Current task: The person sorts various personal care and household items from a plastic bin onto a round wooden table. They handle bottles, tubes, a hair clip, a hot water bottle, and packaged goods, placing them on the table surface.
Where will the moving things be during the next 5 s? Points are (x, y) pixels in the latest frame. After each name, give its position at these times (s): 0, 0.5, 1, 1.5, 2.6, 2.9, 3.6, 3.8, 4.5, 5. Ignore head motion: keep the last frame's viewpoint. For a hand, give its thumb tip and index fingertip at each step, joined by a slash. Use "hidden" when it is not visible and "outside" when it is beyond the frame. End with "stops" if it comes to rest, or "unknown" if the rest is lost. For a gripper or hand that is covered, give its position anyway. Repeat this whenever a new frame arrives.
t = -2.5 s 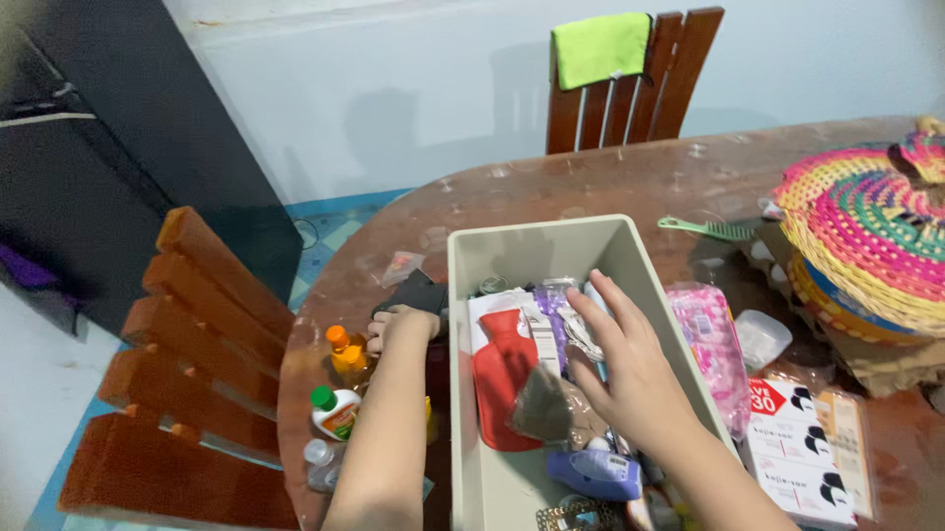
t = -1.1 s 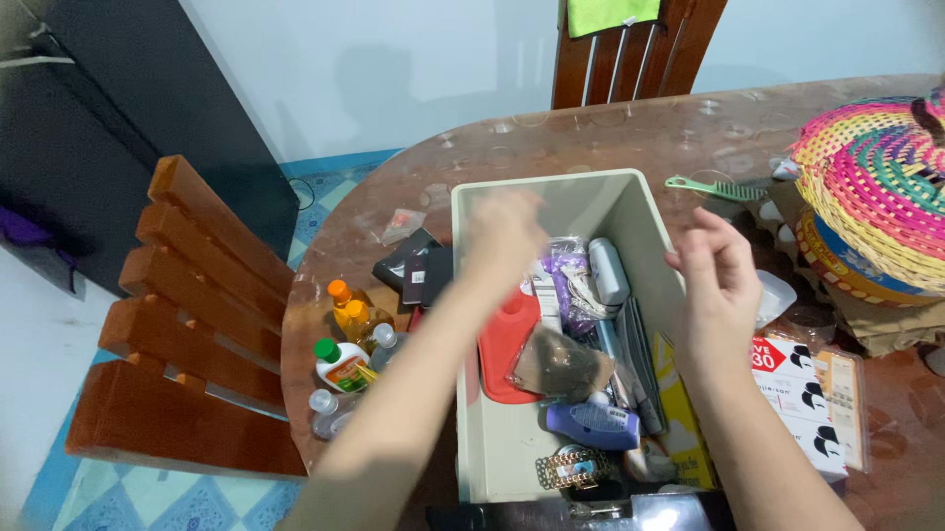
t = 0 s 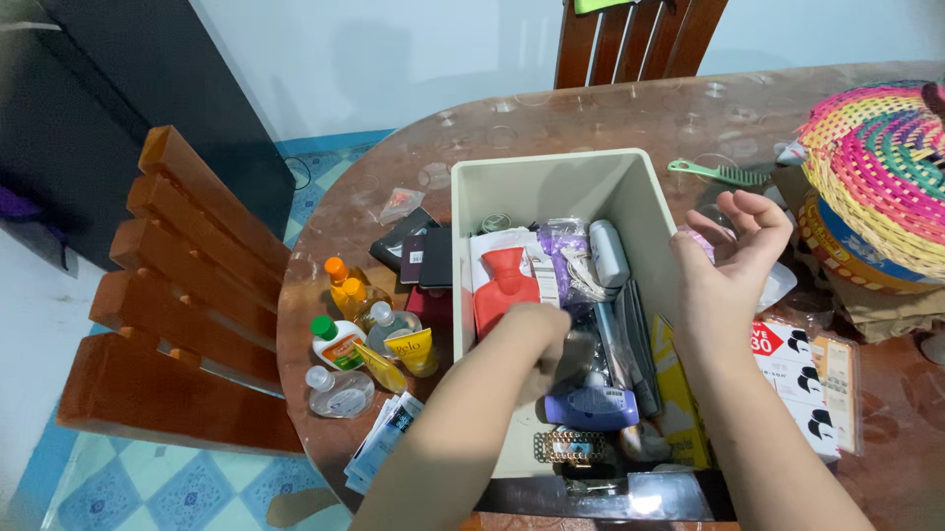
beige item in clear plastic packet: (573, 354) (621, 247) (627, 237) (584, 244) (392, 197) (428, 249) (430, 268) stops
white baby powder bottle: (608, 252) (608, 252) (608, 252) (608, 252) (608, 252) (608, 252) (608, 252) (608, 252) (613, 250) (694, 174)
left hand: (544, 368)/(552, 338) (600, 248)/(594, 225) (604, 272)/(598, 218) (561, 232)/(550, 222) (381, 201)/(362, 195) (431, 260)/(421, 237) (581, 282)/(602, 257) (607, 293)/(615, 253) (618, 266)/(604, 273) (596, 200)/(652, 197)
right hand: (677, 239)/(742, 197) (666, 235)/(696, 205) (642, 242)/(657, 210) (627, 251)/(636, 220) (686, 235)/(728, 209) (691, 236)/(732, 210) (708, 236)/(749, 215) (697, 235)/(746, 217) (691, 238)/(739, 219) (695, 241)/(726, 216)

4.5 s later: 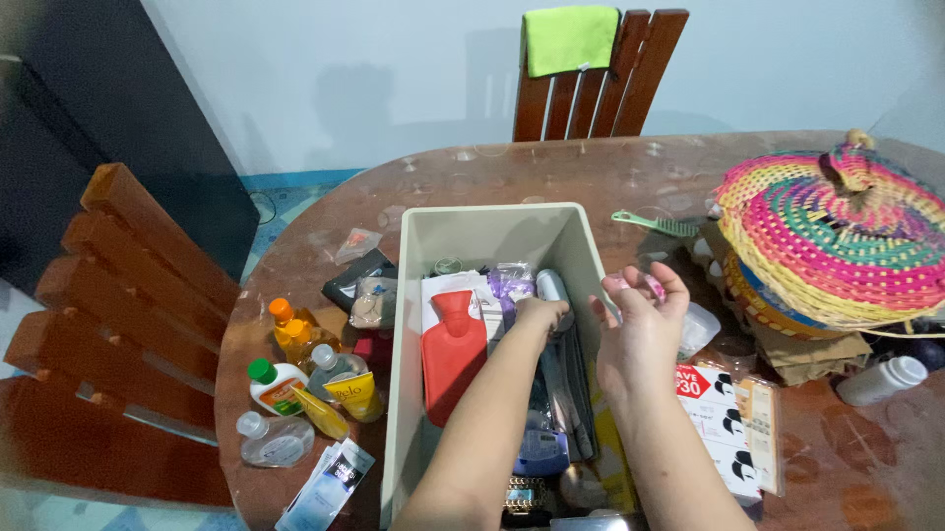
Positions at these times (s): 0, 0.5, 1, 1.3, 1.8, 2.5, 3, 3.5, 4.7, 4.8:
white baby powder bottle: (552, 292) (567, 233) (556, 314) (551, 316) (550, 312) (594, 323) (576, 333) (559, 363) (253, 486) (268, 483)
left hand: (567, 305)/(554, 312) (528, 246)/(580, 245) (522, 308)/(582, 292) (515, 311)/(581, 296) (514, 310)/(577, 294) (614, 347)/(550, 270) (606, 362)/(556, 269) (584, 336)/(550, 271) (283, 481)/(237, 465) (298, 480)/(257, 461)
right hand: (616, 283)/(659, 266) (621, 286)/(649, 264) (617, 284)/(636, 259) (613, 287)/(632, 261) (613, 287)/(632, 261) (668, 270)/(584, 257) (573, 291)/(587, 255) (527, 344)/(557, 282) (523, 321)/(547, 261) (531, 320)/(556, 260)

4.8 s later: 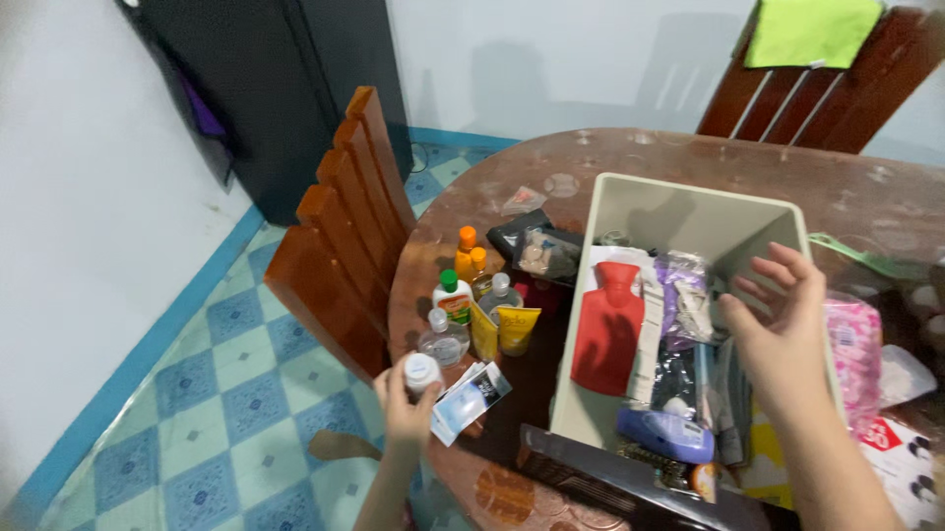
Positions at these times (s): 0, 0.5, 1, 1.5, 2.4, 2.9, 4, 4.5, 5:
white baby powder bottle: (422, 376) (434, 371) (436, 360) stops
purple bottle: (666, 434) (666, 434) (681, 457) (653, 378) (639, 415) (605, 332) (483, 370) (472, 363) (472, 363)
blue and white sachets: (470, 401) (470, 401) (470, 401) (470, 401) (470, 401) (470, 401) (504, 421) (499, 423) (471, 421)
left hand: (437, 385)/(410, 357) (448, 384)/(416, 354) (510, 411)/(489, 391) (593, 375)/(574, 318) (637, 450)/(605, 368) (439, 404)/(413, 384) (485, 455)/(459, 410) (477, 451)/(451, 408) (623, 407)/(640, 383)
right hand: (725, 302)/(775, 249) (632, 382)/(625, 356) (665, 472)/(638, 401) (657, 416)/(637, 351) (720, 364)/(664, 357) (657, 360)/(652, 308) (503, 367)/(475, 360) (588, 309)/(567, 279) (681, 410)/(660, 402)

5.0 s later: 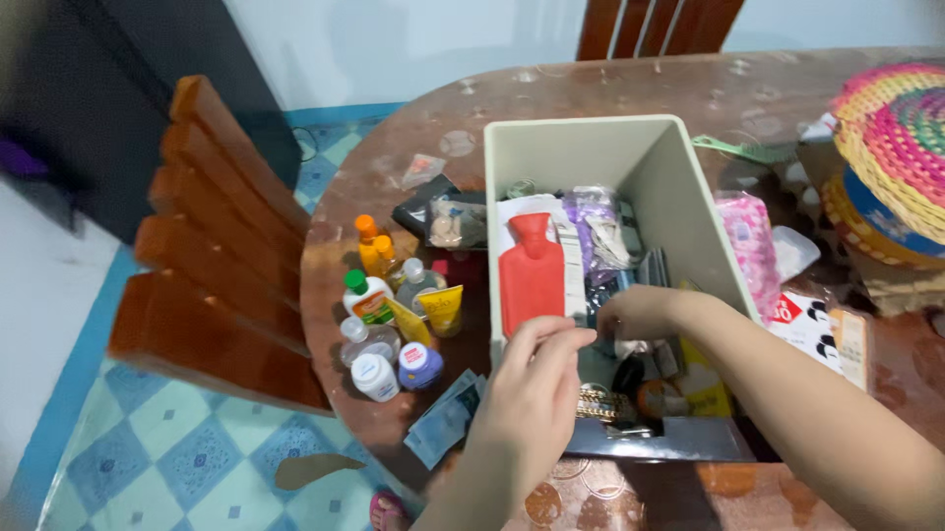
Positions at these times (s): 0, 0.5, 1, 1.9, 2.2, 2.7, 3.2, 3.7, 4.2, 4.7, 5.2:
small round white jar: hidden (587, 383) (587, 383) hidden hidden (546, 304) (543, 301) (554, 292) (543, 292) (549, 301) (547, 306)
gold hair claw clip: (596, 403) (596, 403) (596, 403) (582, 373) (596, 373) (578, 270) (585, 260) (598, 273) (614, 332) (602, 359) (572, 375)
black hair tie: hidden (600, 410) (600, 410) hidden hidden (574, 287) (575, 258) (603, 279) (603, 279) (603, 279) hidden
left hand: (571, 367)/(581, 339) (549, 339)/(562, 317) (526, 330)/(534, 298) (524, 332)/(527, 303) (526, 332)/(527, 303) (528, 323)/(521, 285) (553, 323)/(529, 282) (558, 320)/(554, 286) (541, 314)/(537, 293) (565, 333)/(539, 301) (531, 304)/(532, 298)
right hand: (629, 339)/(609, 337) (632, 344)/(622, 353) (600, 336)/(591, 330) (600, 407)/(579, 381) (605, 409)/(606, 392) (580, 305)/(557, 314) (578, 259)/(559, 278) (580, 263)/(568, 293) (582, 341)/(592, 337) (602, 384)/(613, 378) (570, 384)/(540, 366)

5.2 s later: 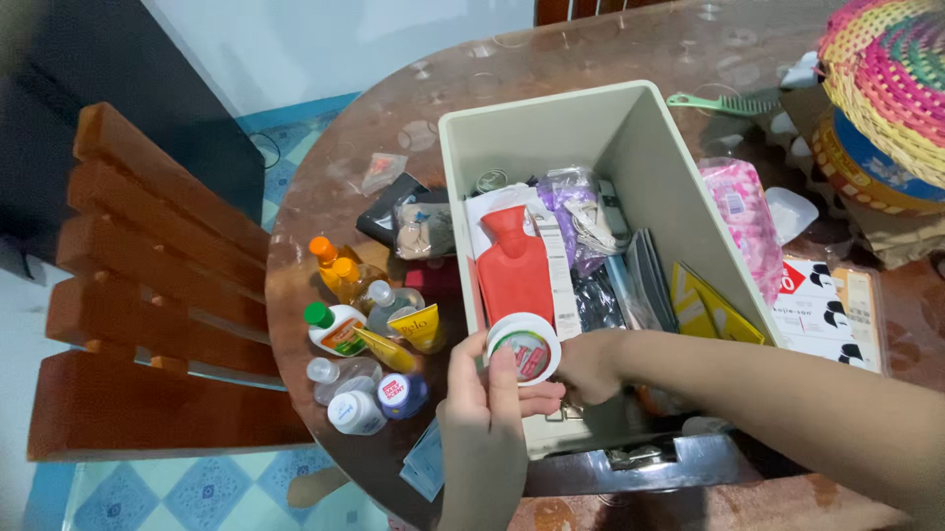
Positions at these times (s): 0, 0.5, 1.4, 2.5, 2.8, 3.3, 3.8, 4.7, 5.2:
small round white jar: (523, 351) (492, 354) (441, 405) outside outside outside stops
gold hair claw clip: (565, 407) (580, 388) (622, 334) (664, 371) stops
black hair tie: hidden hidden (570, 306) (619, 342) stops
white cotton ball: hidden hidden (600, 389) (684, 413) (685, 413) (685, 410) (690, 416) stops
left hand: (505, 349)/(508, 334) (480, 356)/(487, 342) (502, 391)/(430, 350) (335, 494)/(435, 425) (369, 473)/(463, 421) (410, 511)/(445, 414) (405, 518)/(445, 422) (410, 524)/(446, 426) (411, 523)/(446, 426)
right hand: (566, 404)/(532, 385) (544, 390)/(539, 379) (623, 312)/(619, 328) (660, 354)/(656, 381) (659, 354)/(658, 383) (660, 348)/(656, 380) (668, 347)/(658, 383) (662, 359)/(657, 395) (659, 360)/(654, 392)

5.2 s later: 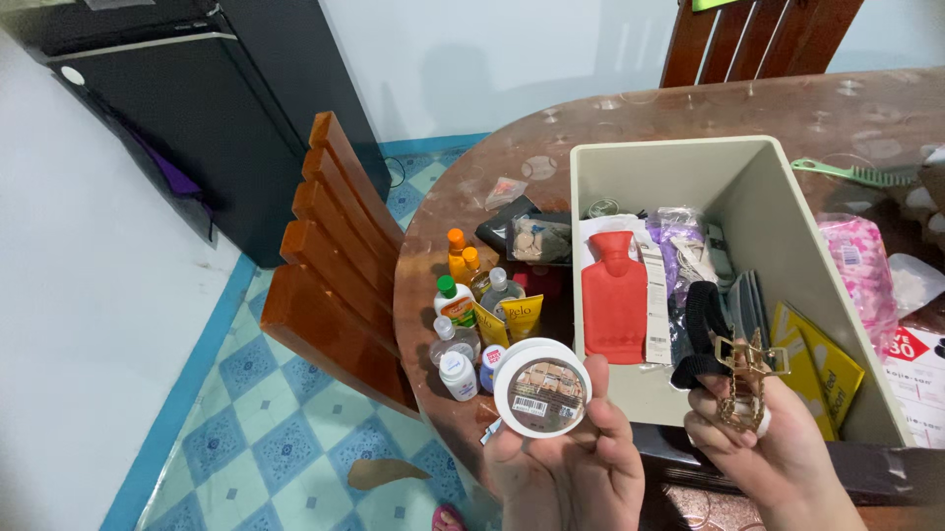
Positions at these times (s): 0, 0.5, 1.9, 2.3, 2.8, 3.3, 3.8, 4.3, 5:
small round white jar: (542, 389) (537, 388) (426, 158) (469, 226) (449, 224) stops
gold hair claw clip: (744, 381) (753, 387) (660, 442) (682, 482) (590, 401) (506, 312) (499, 301) (411, 234) (474, 268)
black hair tie: (706, 314) (712, 318) (647, 382) (654, 443) (583, 349) (490, 280) (463, 278) (385, 239) (463, 268)
white cotton ball: (762, 422) (768, 428) hidden hidden hidden (508, 367) (494, 363) (480, 300) (518, 214)
left hand: (510, 421)/(544, 362) (504, 421)/(542, 361) (432, 172)/(426, 156) (479, 231)/(456, 203) (447, 197)/(426, 181) (479, 321)/(494, 277) (464, 304)/(473, 281) (402, 238)/(399, 234) (466, 270)/(461, 264)
right hand: (737, 367)/(728, 392) (747, 364)/(736, 399) (673, 412)/(671, 415) (657, 432)/(669, 433) (596, 398)/(607, 383) (522, 320)/(527, 307) (490, 324)/(504, 296) (488, 285)/(491, 265) (522, 194)/(536, 184)

